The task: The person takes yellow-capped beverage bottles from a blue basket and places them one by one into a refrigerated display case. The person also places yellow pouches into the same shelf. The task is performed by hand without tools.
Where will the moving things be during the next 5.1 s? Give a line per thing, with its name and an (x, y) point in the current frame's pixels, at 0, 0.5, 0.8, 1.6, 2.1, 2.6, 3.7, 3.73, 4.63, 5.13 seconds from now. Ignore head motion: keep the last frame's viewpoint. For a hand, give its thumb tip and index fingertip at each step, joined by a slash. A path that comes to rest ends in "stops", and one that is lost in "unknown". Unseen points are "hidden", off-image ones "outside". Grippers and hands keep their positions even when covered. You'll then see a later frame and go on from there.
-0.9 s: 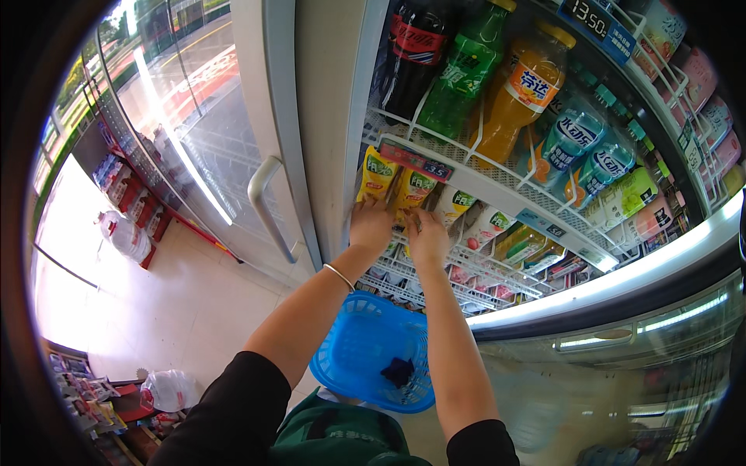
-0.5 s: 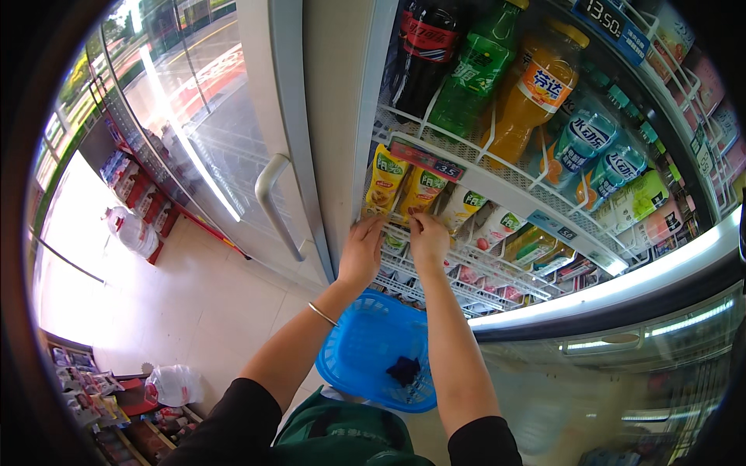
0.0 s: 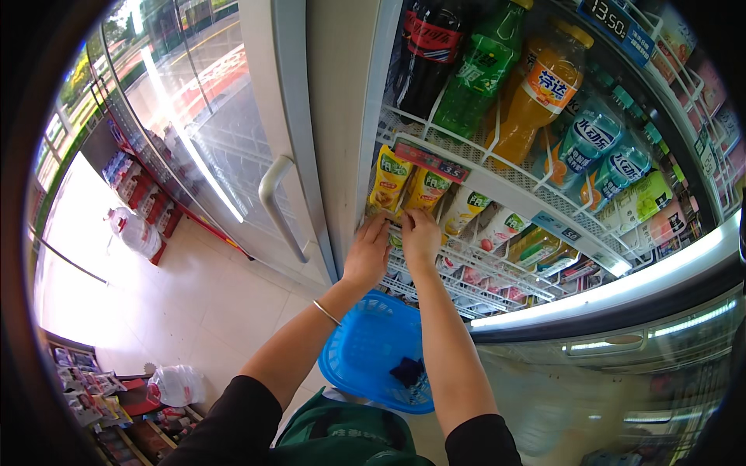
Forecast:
yellow price label strip: (394, 219) (392, 218) (399, 218) (394, 221) (403, 219) (410, 224) (418, 232) (419, 233) (428, 258) (428, 258)
left hand: (387, 247)/(388, 223) (388, 245)/(383, 214) (388, 243)/(396, 215) (384, 236)/(391, 205) (392, 223)/(395, 210) (388, 210)/(384, 211) (388, 249)/(400, 223) (390, 250)/(402, 224) (443, 292)/(462, 262) (518, 223)/(525, 172)
right hand: (406, 215)/(409, 212) (405, 215)/(407, 211) (408, 212)/(411, 207) (400, 208)/(400, 210) (417, 237)/(423, 225) (416, 243)/(420, 232) (429, 253)/(448, 232) (429, 254)/(449, 232) (465, 295)/(478, 274) (572, 212)/(580, 195)

